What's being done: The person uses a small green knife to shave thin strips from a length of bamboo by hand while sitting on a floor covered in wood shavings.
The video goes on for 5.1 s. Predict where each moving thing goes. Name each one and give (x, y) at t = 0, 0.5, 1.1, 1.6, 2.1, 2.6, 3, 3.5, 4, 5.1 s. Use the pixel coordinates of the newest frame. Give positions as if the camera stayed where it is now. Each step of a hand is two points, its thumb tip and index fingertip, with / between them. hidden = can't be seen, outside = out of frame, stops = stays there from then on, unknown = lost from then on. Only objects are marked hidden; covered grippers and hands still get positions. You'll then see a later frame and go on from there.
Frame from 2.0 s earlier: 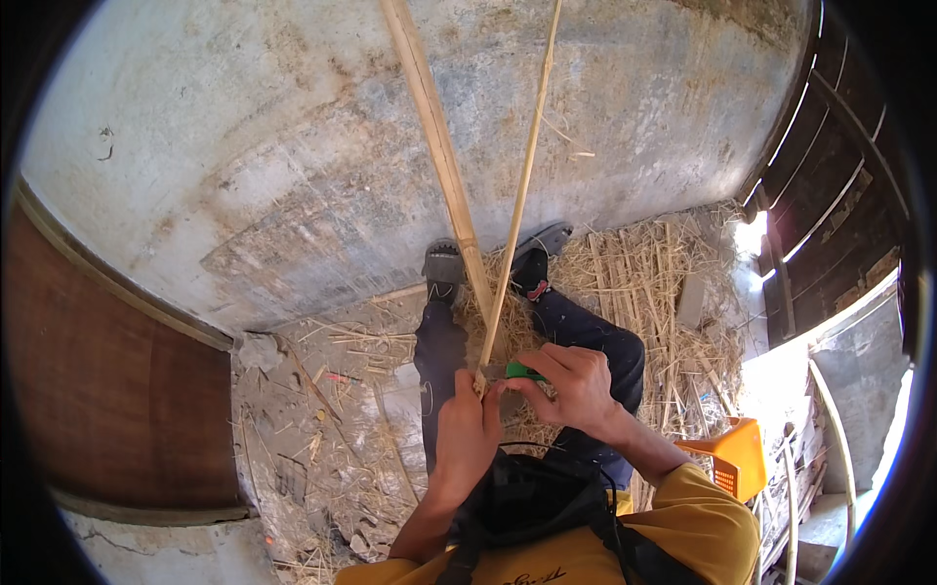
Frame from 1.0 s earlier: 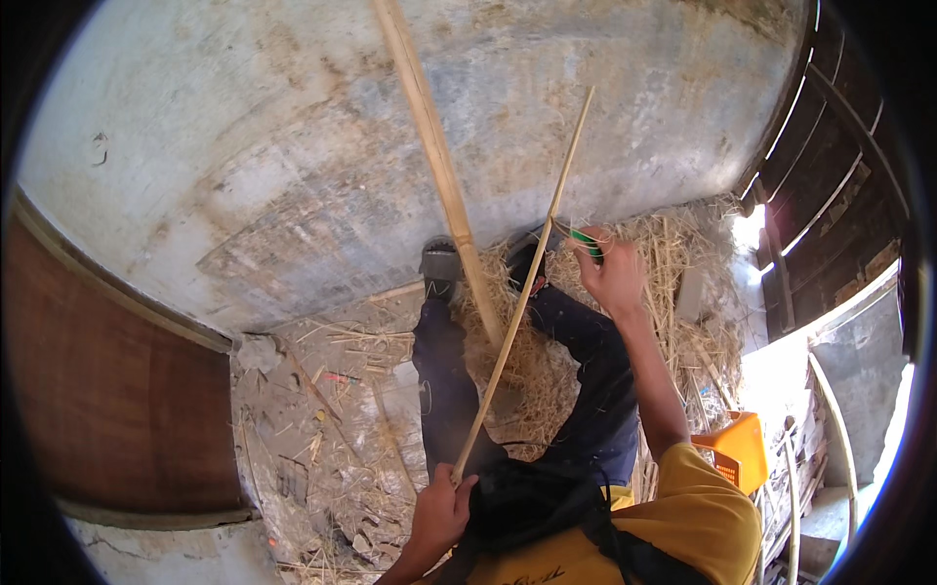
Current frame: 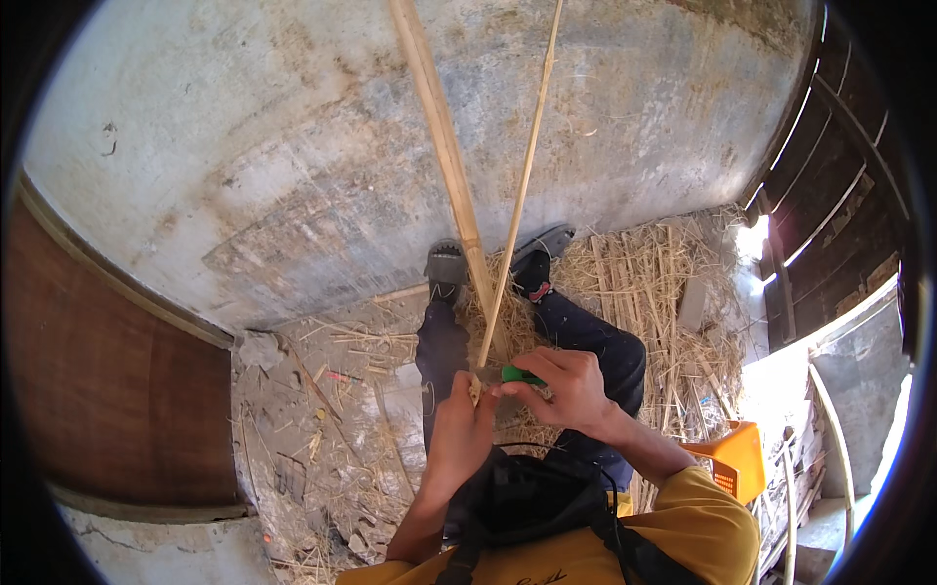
green utility knife: (514, 374) (513, 366) (519, 330) (570, 247) (534, 321) (521, 354) (513, 366) (514, 365) (512, 356) (576, 246)
thin bamboo strip: (521, 202) (519, 203) (515, 213) (526, 284) (536, 227) (527, 197) (519, 199) (519, 200) (510, 205) (530, 271)
left hand: (497, 388)/(480, 389) (500, 392)/(485, 397) (487, 425)/(469, 431) (471, 491)/(453, 498) (474, 432)/(460, 434) (490, 393)/(470, 389) (492, 385)/(469, 380) (487, 394)/(463, 391) (482, 408)/(458, 404) (457, 467)/(446, 470)
right hand: (505, 388)/(516, 368) (509, 374)/(521, 354) (514, 338)/(524, 322) (560, 248)/(568, 245) (525, 331)/(532, 315) (514, 370)/(522, 347) (511, 381)/(514, 354) (508, 379)/(515, 353) (505, 370)/(513, 344) (568, 246)/(568, 247)

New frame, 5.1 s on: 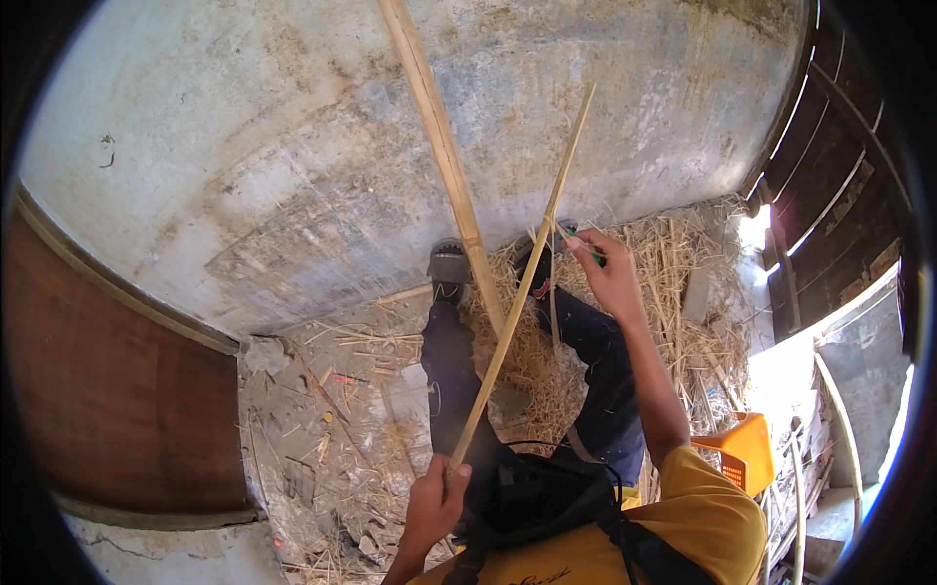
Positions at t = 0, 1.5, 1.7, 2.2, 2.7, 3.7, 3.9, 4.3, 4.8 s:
green utility knife: (577, 241) (556, 300) (562, 304) (605, 251) (570, 270) (565, 302) (575, 292) (648, 239) (563, 283)
thin bamboo strip: (531, 268) (558, 183) (557, 178) (523, 196) (549, 219) (546, 269) (554, 275) (492, 234) (545, 207)
left hand: (465, 467)/(454, 470) (503, 367)/(488, 340) (484, 357)/(485, 352) (467, 368)/(461, 360) (479, 377)/(472, 368) (475, 409)/(481, 402) (472, 407)/(476, 401) (458, 393)/(474, 406) (505, 383)/(517, 393)
right hand: (569, 241)/(570, 243) (520, 311)/(516, 310) (534, 315)/(528, 304) (595, 255)/(572, 242) (539, 282)/(533, 281) (549, 320)/(550, 316) (548, 305)/(544, 310) (635, 241)/(649, 211) (520, 303)/(515, 294)

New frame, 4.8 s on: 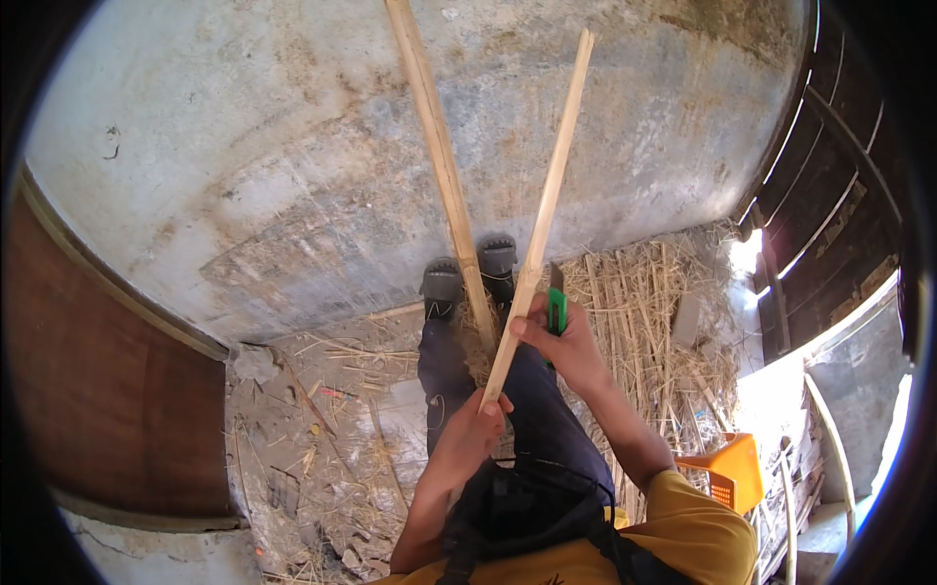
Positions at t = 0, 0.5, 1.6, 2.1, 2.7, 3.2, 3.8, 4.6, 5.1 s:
green utility knife: (556, 304) (533, 309) (548, 310) (506, 374) (502, 379) (498, 387) (533, 334) (532, 328) (589, 283)
thin bamboo strip: (542, 230) (530, 233) (522, 275) (508, 225) (514, 223) (506, 232) (514, 290) (516, 286) (495, 284)
left hand: (496, 400)/(508, 410) (491, 409)/(499, 425) (484, 455)/(483, 482) (474, 407)/(475, 419) (478, 405)/(473, 415) (472, 423)/(467, 432) (470, 468)/(464, 477) (467, 463)/(458, 471) (445, 448)/(440, 460)
right hand: (513, 323)/(509, 314) (521, 327)/(527, 310) (539, 325)/(549, 307) (500, 388)/(508, 364) (499, 393)/(506, 365) (495, 401)/(505, 376) (525, 345)/(539, 326) (527, 333)/(525, 338) (562, 299)/(555, 298)

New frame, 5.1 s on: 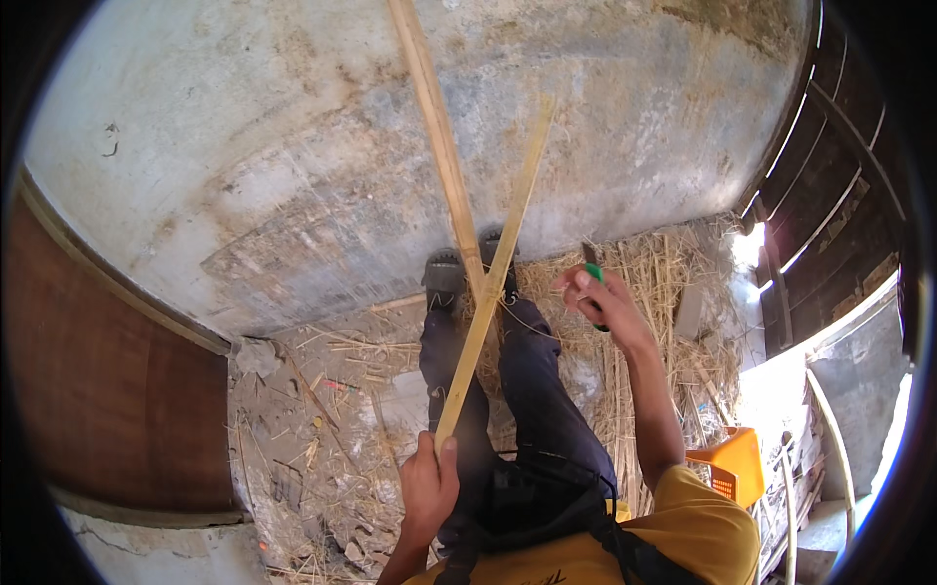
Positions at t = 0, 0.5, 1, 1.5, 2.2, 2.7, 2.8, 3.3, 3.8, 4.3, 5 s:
green utility knife: (593, 273) (531, 317) (538, 327) (559, 331) (602, 333) (526, 330) (526, 333) (526, 331) (546, 319) (511, 365) (523, 363)
thin bamboo strip: (498, 273) (517, 288) (527, 295) (543, 298) (493, 269) (525, 257) (525, 258) (522, 257) (516, 281) (509, 262) (546, 220)
left hand: (447, 439)/(442, 452) (460, 443)/(445, 448) (455, 447)/(444, 457) (449, 452)/(447, 465) (439, 422)/(450, 454) (457, 424)/(465, 454) (457, 424)/(465, 456) (459, 428)/(468, 460) (459, 448)/(463, 482) (455, 431)/(463, 464) (489, 389)/(481, 396)
right hand: (566, 290)/(559, 289) (524, 328)/(525, 316) (535, 332)/(539, 324) (546, 346)/(542, 339) (562, 347)/(573, 307) (521, 344)/(528, 316) (520, 349)/(524, 321) (521, 345)/(526, 321) (529, 329)/(533, 317) (505, 377)/(509, 355) (513, 377)/(523, 353)

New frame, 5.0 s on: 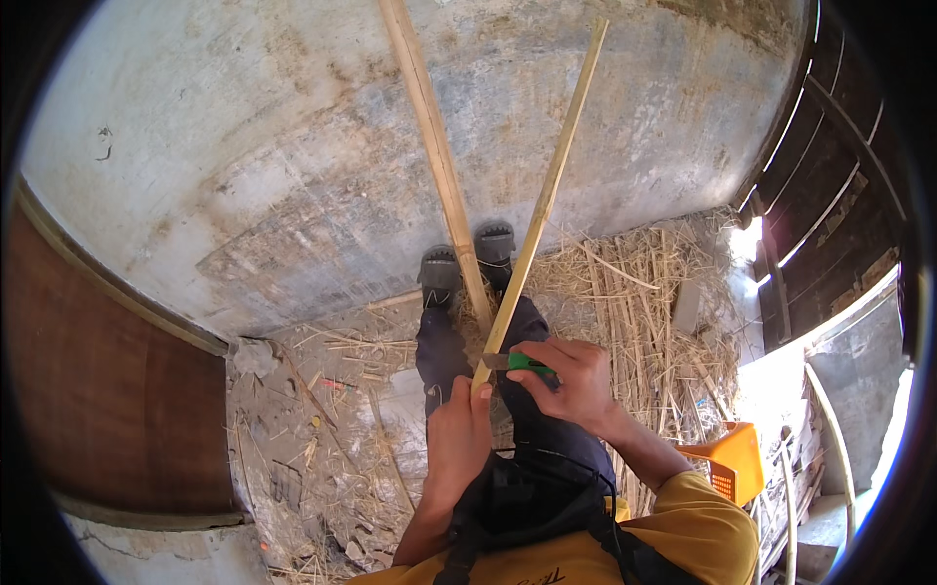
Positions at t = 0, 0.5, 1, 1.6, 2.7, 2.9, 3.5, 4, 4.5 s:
green utility knife: (518, 361) (514, 360) (564, 300) (566, 311) (514, 360) (525, 341) (534, 318) (550, 313) hidden
thin bamboo strip: (540, 216) (528, 221) (533, 264) (532, 268) (514, 238) (519, 246) (511, 282) (523, 277) (522, 273)
left hand: (485, 388)/(477, 395) (475, 396)/(467, 405) (475, 439)/(467, 444) (466, 434)/(467, 455) (463, 410)/(476, 439) (464, 424)/(477, 446) (457, 454)/(465, 475) (469, 451)/(475, 471) (458, 444)/(463, 461)
right hand: (508, 376)/(518, 352) (504, 375)/(516, 351) (547, 312)/(559, 292) (549, 314)/(544, 318) (504, 375)/(516, 351) (518, 351)/(529, 334) (527, 329)/(535, 308) (539, 323)/(549, 303) (536, 312)/(530, 322)

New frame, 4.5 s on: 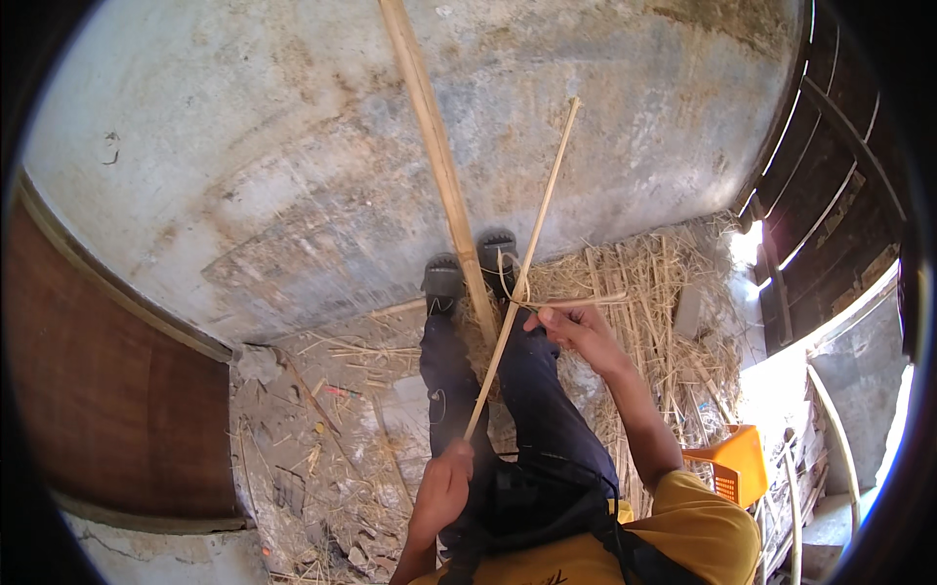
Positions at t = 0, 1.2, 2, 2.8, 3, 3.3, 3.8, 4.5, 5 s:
green utility knife: hidden (508, 375) (521, 352) (507, 371) (505, 370) (506, 369) (542, 310) (567, 292) (527, 359)
thin bamboo strip: (523, 278) (522, 244) (518, 262) (514, 249) (511, 249) (510, 249) (525, 279) (562, 273) (520, 245)
left hand: (461, 447)/(466, 464) (466, 409)/(480, 440) (464, 419)/(488, 448) (467, 411)/(484, 436) (463, 415)/(481, 440) (465, 419)/(480, 445) (472, 448)/(480, 472) (480, 444)/(499, 455) (476, 419)/(476, 438)
right hand: (537, 315)/(531, 326) (503, 384)/(515, 366) (514, 363)/(523, 348) (502, 382)/(515, 365) (501, 381)/(513, 363) (499, 380)/(510, 361) (538, 317)/(548, 303) (567, 294)/(562, 301) (519, 373)/(526, 352)

